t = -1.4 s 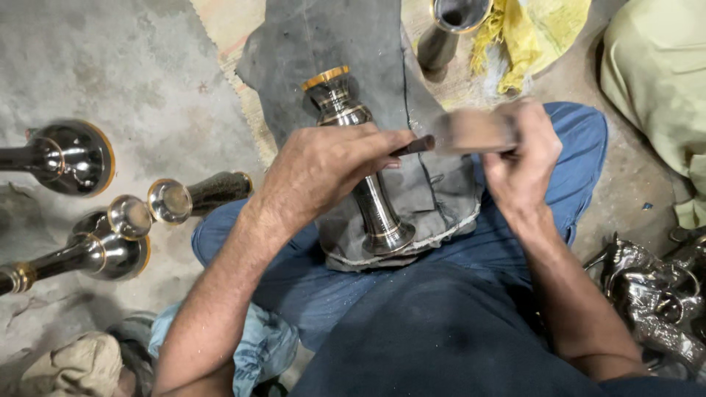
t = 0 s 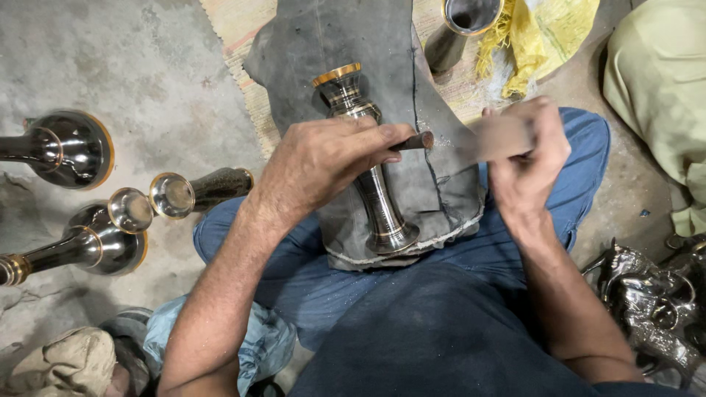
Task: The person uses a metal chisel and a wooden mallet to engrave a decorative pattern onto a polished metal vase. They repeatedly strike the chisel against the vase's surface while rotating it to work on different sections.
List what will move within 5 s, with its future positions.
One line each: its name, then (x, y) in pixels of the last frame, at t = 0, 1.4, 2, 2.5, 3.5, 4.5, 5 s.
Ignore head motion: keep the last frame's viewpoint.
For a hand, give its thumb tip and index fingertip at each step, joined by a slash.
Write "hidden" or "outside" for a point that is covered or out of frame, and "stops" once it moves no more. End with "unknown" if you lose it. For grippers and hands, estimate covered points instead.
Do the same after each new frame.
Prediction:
metal engraving chisel: (404, 143) (330, 140) (335, 166) (333, 137) (407, 172) (342, 130) (323, 139)
wooden block mallet: (511, 136) (347, 75) (309, 133) (417, 92) (486, 174) (415, 61) (341, 67)
left hand: (396, 159)/(409, 129) (350, 148)/(336, 132) (351, 161)/(342, 159) (350, 143)/(335, 121) (360, 165)/(407, 156) (343, 142)/(343, 120) (341, 143)/(333, 131)
right hand: (484, 116)/(504, 120) (399, 28)/(379, 12) (356, 88)/(314, 59) (445, 101)/(439, 71) (482, 128)/(500, 137) (437, 67)/(447, 40) (389, 21)/outside

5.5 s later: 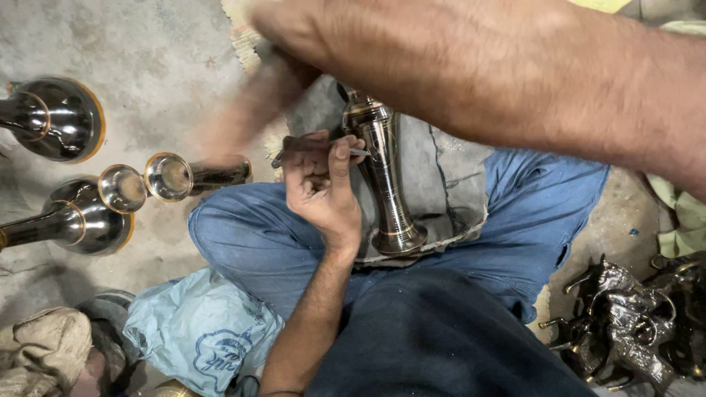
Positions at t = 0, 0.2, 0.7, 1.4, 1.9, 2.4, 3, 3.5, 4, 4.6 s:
metal engraving chisel: (324, 148) (327, 152) (323, 144) (326, 144) (335, 137) (350, 123) (354, 129) (389, 130) (413, 157) (346, 165)
wooden block mallet: (285, 77) (288, 92) (349, 89) (345, 78) (362, 77) (388, 53) (459, 68) (495, 102) (504, 156) (463, 119)
left hand: (341, 145)/(324, 136) (343, 148)/(323, 146) (338, 142)/(312, 128) (340, 139)/(322, 135) (346, 135)/(332, 132) (369, 142)/(351, 126) (375, 140)/(365, 112) (389, 152)/(389, 113) (392, 166)/(424, 138) (358, 161)/(364, 144)
right hand: (322, 37)/(333, 12) (318, 69)/(317, 55) (357, 130)/(368, 55) (388, 39)/(390, 25) (405, 27)/(398, 10) (437, 52)/(435, 4) (495, 68)/(496, 36) (506, 109)/(525, 92) (486, 124)/(509, 125) (438, 128)/(466, 88)

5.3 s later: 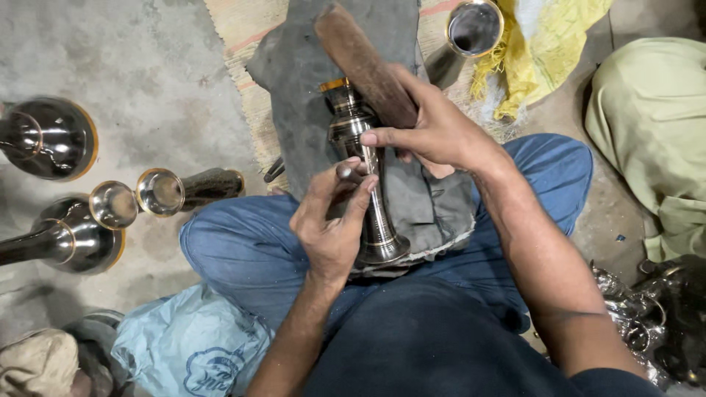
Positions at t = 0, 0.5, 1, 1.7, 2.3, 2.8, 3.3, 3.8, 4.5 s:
metal engraving chisel: (353, 174) (324, 175) (335, 172) (355, 158) (369, 152) (396, 156) (422, 163) (407, 161) (418, 174)
wooden block mallet: (381, 86) (359, 75) (398, 108) (441, 88) (447, 94) (488, 126) (537, 128) (530, 138) (503, 160)
left hand: (367, 185)/(348, 165) (346, 174)/(328, 158) (361, 169)/(335, 164) (375, 170)/(355, 148) (382, 170)/(365, 147) (405, 172)/(398, 137) (415, 184)/(427, 156) (400, 182)/(411, 145) (406, 192)/(423, 158)
right hand: (368, 143)/(371, 72) (347, 140)/(358, 51) (422, 97)/(412, 66) (459, 105)/(479, 67) (481, 107)/(491, 75) (495, 142)/(506, 123) (488, 158)/(506, 155) (488, 153)/(512, 145) (497, 159)/(515, 147)

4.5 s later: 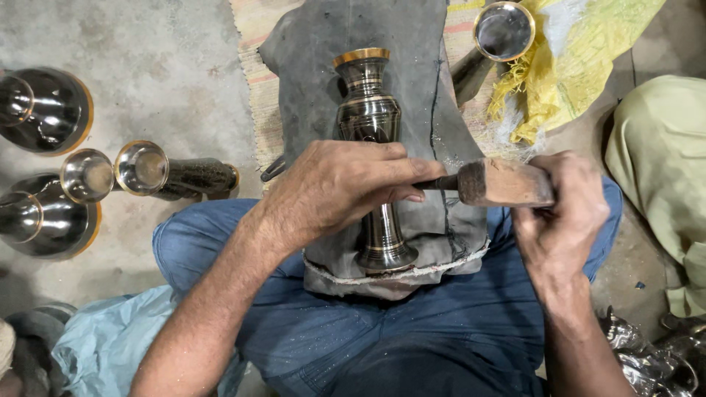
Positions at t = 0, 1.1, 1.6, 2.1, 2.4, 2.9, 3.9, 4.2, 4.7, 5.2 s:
metal engraving chisel: (428, 183) (363, 164) (322, 178) (385, 155) (411, 154) (417, 165) (341, 181) (349, 176) (362, 166) (382, 168)
wooden block mallet: (518, 184) (466, 116) (417, 72) (445, 99) (500, 126) (483, 155) (455, 113) (446, 142) (469, 112) (477, 123)
left hand: (413, 202)/(436, 167) (385, 181)/(379, 153) (341, 184)/(327, 160) (403, 179)/(399, 140) (406, 179)/(409, 139) (403, 185)/(420, 146) (358, 184)/(335, 177) (356, 193)/(333, 177) (371, 184)/(354, 163) (388, 182)/(376, 160)
right hand: (512, 182)/(532, 170) (473, 137)/(491, 86) (397, 138)/(409, 47) (438, 149)/(450, 93) (506, 155)/(520, 109) (487, 168)/(502, 155) (466, 112)/(479, 79) (467, 125)/(487, 101) (487, 123)/(503, 91) (487, 130)/(510, 95)

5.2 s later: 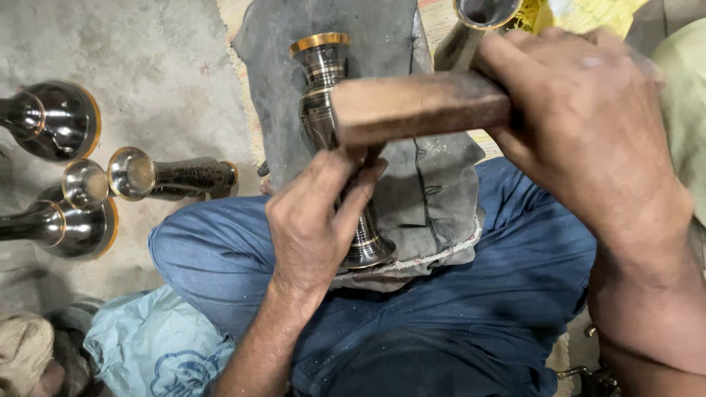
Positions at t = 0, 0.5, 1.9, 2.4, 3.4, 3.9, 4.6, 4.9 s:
metal engraving chisel: (367, 158) (442, 254) (334, 155) (342, 156) (400, 147) (407, 154) (376, 141) (351, 142)
wooden block mallet: (463, 101) (372, 68) (406, 58) (424, 72) (546, 69) (587, 109) (535, 63) (455, 69)
left hand: (376, 171)/(358, 150) (447, 241)/(428, 222) (357, 162)/(322, 143) (369, 157)/(338, 131) (396, 170)/(395, 127) (394, 182)/(413, 139) (376, 168)/(370, 125) (371, 162)/(355, 129)
right hand: (477, 108)/(496, 67) (349, 123)/(367, 16) (424, 44)/(427, 14) (453, 53)/(463, 25) (502, 130)/(525, 119) (518, 116)/(547, 106) (495, 115)/(528, 88) (470, 77)/(480, 28)

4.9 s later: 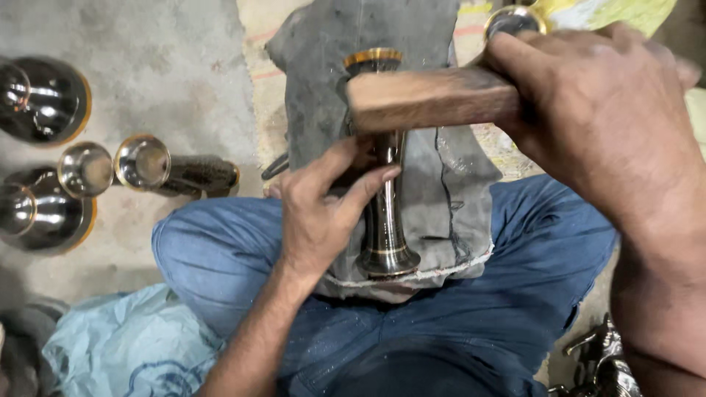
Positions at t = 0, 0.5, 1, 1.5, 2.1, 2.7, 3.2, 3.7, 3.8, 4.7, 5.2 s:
metal engraving chisel: (370, 153) (324, 192) (325, 180) (349, 129) (349, 124) (391, 110) (433, 129) (434, 138) (432, 140) (341, 123) (340, 122)
wooden block mallet: (480, 97) (394, 91) (423, 74) (409, 84) (450, 48) (495, 67) (536, 144) (539, 150) (511, 154) (448, 46) (424, 43)
left hand: (387, 174)/(375, 141) (335, 186)/(321, 173) (338, 179)/(325, 164) (374, 142)/(348, 115) (369, 131)/(342, 116) (400, 127)/(394, 91) (424, 151)/(441, 113) (423, 157)/(443, 124) (423, 156)/(442, 125) (364, 132)/(340, 128) (364, 123)/(340, 114)
right hand: (491, 106)/(509, 64) (372, 139)/(390, 43) (399, 135)/(406, 48) (396, 121)/(411, 53) (463, 50)/outside (515, 90)/(543, 34) (494, 161)/(520, 146) (502, 155)/(529, 146) (502, 155)/(530, 147) (478, 45)/(488, 10) outside

